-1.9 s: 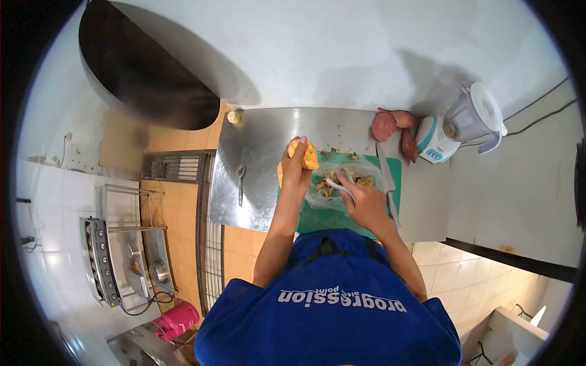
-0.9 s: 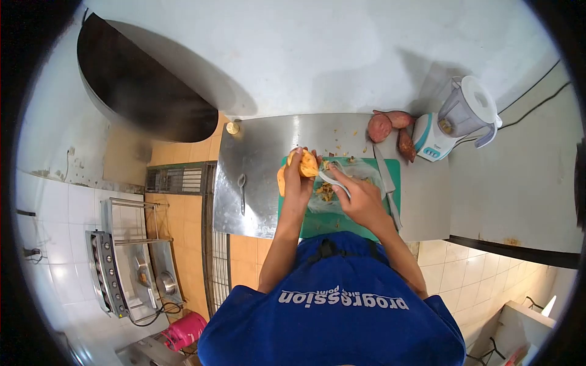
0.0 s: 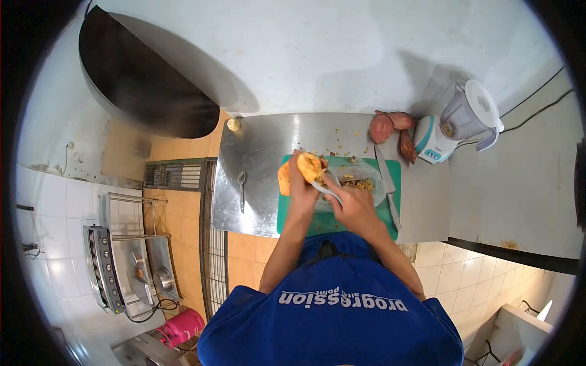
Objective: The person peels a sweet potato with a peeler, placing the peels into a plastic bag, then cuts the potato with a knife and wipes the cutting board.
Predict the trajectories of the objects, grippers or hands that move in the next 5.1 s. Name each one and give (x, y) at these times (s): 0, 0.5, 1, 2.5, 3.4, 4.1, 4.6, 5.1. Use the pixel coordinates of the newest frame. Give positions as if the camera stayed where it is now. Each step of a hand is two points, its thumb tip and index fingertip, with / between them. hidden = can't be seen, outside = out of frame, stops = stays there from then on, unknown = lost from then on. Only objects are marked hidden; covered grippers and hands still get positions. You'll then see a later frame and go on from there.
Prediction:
peeled orange sweet potato chunk: (310, 167) (311, 164) (309, 159) (298, 158) (309, 184) (313, 170) stops
pale Y-shaped peeler: (327, 188) (324, 181) (330, 176) (335, 180) (379, 206) (342, 189) (337, 190) (330, 190)
left hand: (297, 150)/(310, 154) (298, 146)/(306, 149) (295, 139)/(304, 141) (280, 139)/(290, 141) (301, 164)/(304, 164) (299, 147)/(309, 150) stops
right hand: (330, 195)/(326, 175) (327, 186)/(323, 165) (332, 181)/(327, 160) (337, 185)/(338, 160) (372, 201)/(376, 201) (342, 201)/(335, 179) (336, 199)/(335, 168) (332, 197)/(328, 171)

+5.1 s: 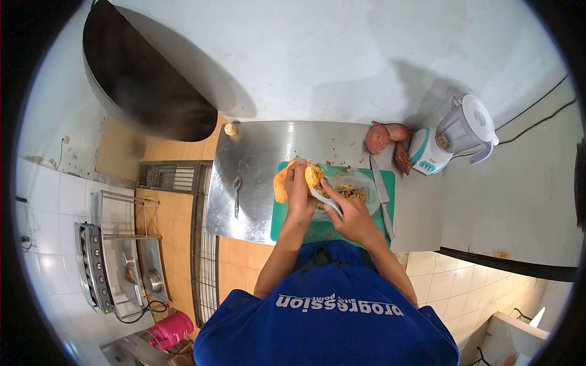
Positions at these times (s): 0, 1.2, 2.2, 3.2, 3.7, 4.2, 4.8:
peeled orange sweet potato chunk: (314, 178) (296, 165) (295, 165) (300, 167) (300, 168) (298, 171) (301, 173)
pale Y-shaped peeler: (327, 199) (329, 198) (327, 204) (328, 186) (322, 192) (324, 199) (327, 200)
left hand: (300, 159)/(306, 160) (282, 144)/(286, 144) (282, 144)/(290, 149) (288, 143)/(291, 145) (288, 149)/(298, 151) (283, 151)/(292, 152) (285, 155)/(296, 156)

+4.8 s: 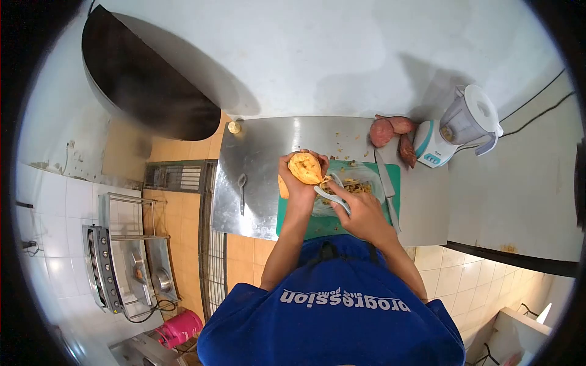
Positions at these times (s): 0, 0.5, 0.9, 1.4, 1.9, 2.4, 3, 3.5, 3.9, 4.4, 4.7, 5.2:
peeled orange sweet potato chunk: (306, 168) (308, 166) (320, 191) (312, 188) (292, 196) (290, 194) (282, 179) (299, 182) (314, 182) (333, 170) (332, 169) (334, 164)
pale Y-shaped peeler: (332, 195) (357, 197) (364, 197) (361, 197) (368, 217) (349, 206) (301, 203) (318, 202) (340, 192) (347, 186) stops
left hand: (290, 152)/(300, 152) (298, 153)/(304, 152) (327, 190)/(322, 174) (320, 192)/(311, 176) (286, 193)/(298, 181) (278, 182)/(294, 182) (283, 178)/(289, 166) (298, 174)/(306, 163) (310, 180)/(318, 161) (325, 159)/(334, 149) (321, 160)/(332, 151) (319, 156)/(330, 149)
right hand: (336, 204)/(331, 181) (359, 200)/(367, 178) (363, 201)/(368, 178) (362, 209)/(366, 191) (363, 218)/(371, 211) (344, 206)/(354, 195) (301, 208)/(300, 184) (317, 207)/(315, 184) (340, 198)/(339, 176) (349, 191)/(349, 164) stops

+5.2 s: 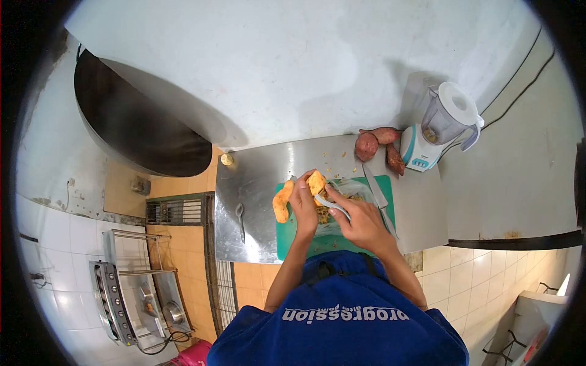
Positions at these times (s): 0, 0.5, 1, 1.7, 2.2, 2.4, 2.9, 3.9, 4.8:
peeled orange sweet potato chunk: (317, 184) (288, 178) (311, 194) (301, 189) (301, 189) (302, 190) (304, 190) (325, 207) (309, 191)
pale Y-shaped peeler: (331, 204) (346, 213) (329, 200) (323, 200) (315, 202) (314, 204) (322, 202) (338, 193) (327, 206)
left hand: (301, 179)/(313, 171) (271, 172)/(291, 167) (300, 185)/(308, 180) (289, 182)/(297, 174) (289, 181)/(298, 173) (288, 182)/(297, 176) (298, 186)/(301, 176) (323, 200)/(324, 193) (301, 178)/(310, 171)
right hand: (334, 209)/(331, 185) (347, 220)/(344, 200) (330, 205)/(327, 183) (324, 206)/(321, 187) (315, 206)/(315, 186) (315, 210)/(316, 192) (323, 206)/(322, 187) (335, 196)/(336, 173) (327, 209)/(324, 186)

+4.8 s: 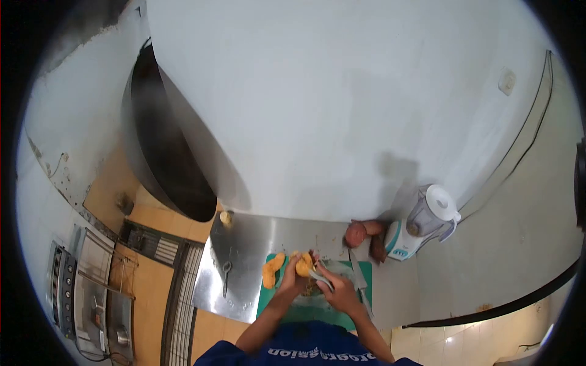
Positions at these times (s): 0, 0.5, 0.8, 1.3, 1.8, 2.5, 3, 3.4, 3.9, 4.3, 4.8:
peeled orange sweet potato chunk: (304, 264) (307, 243) (287, 236) (295, 247) (294, 240) (308, 255) (303, 260) (294, 251) (282, 248) (297, 256) (269, 245)
pale Y-shaped peeler: (321, 278) (319, 265) (326, 275) (312, 266) (319, 264) (322, 272) (318, 275) (323, 273) (322, 285) (314, 273) (332, 295)
left hand: (300, 252)/(308, 248) (291, 228)/(304, 229) (267, 221)/(285, 221) (288, 233)/(299, 235) (285, 230)/(293, 226) (303, 243)/(305, 239) (290, 246)/(297, 245) (280, 234)/(287, 235) (266, 235)/(278, 237) (289, 241)/(292, 241) (255, 231)/(265, 233)
right hand: (321, 281)/(321, 262) (319, 269)/(320, 248) (324, 280)/(323, 260) (313, 273)/(311, 251) (321, 271)/(321, 249) (322, 276)/(322, 256) (319, 280)/(318, 261) (323, 277)/(325, 260) (320, 289)/(319, 274) (314, 279)/(315, 267) (330, 300)/(331, 289)

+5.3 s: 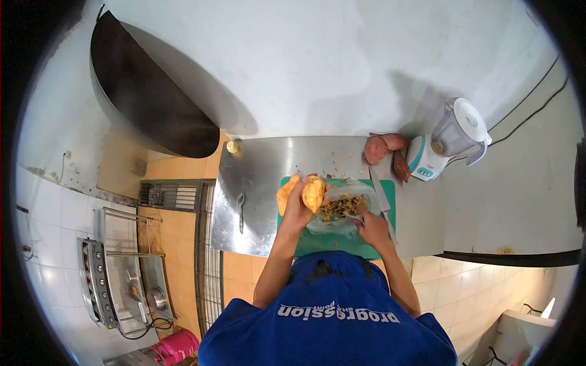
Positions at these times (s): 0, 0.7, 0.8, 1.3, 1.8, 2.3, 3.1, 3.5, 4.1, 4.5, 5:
peeled orange sweet potato chunk: (313, 193) (312, 195) (308, 195) (317, 194) (309, 195) (306, 209) (298, 213) (295, 216) hidden hidden hidden
pale Y-shaped peeler: (358, 218) (342, 204) (338, 206) (330, 214) (336, 211) (362, 222) (379, 220) (375, 233) (369, 239) stops
clear plastic bag of peels: (342, 207) (342, 207) (342, 207) (342, 207) (342, 207) (342, 207) (342, 207) (342, 207) (319, 203) (323, 195) (332, 198)
left hand: (298, 172)/(314, 174) (308, 189)/(311, 177) (301, 182)/(310, 176) (309, 180)/(316, 178) (304, 181)/(307, 178) (308, 196)/(306, 192) (306, 217)/(296, 206) (302, 220)/(294, 206) (306, 209)/(300, 203) (306, 192)/(303, 182) (306, 199)/(302, 185)
right hand: (356, 220)/(361, 203) (341, 214)/(345, 187) (336, 216)/(340, 190) (331, 221)/(329, 201) (332, 221)/(339, 198) (360, 226)/(365, 222) (372, 222)/(380, 219) (367, 239)/(381, 235) (367, 199)/(378, 190) (375, 188)/(378, 182) (374, 190)/(375, 183)

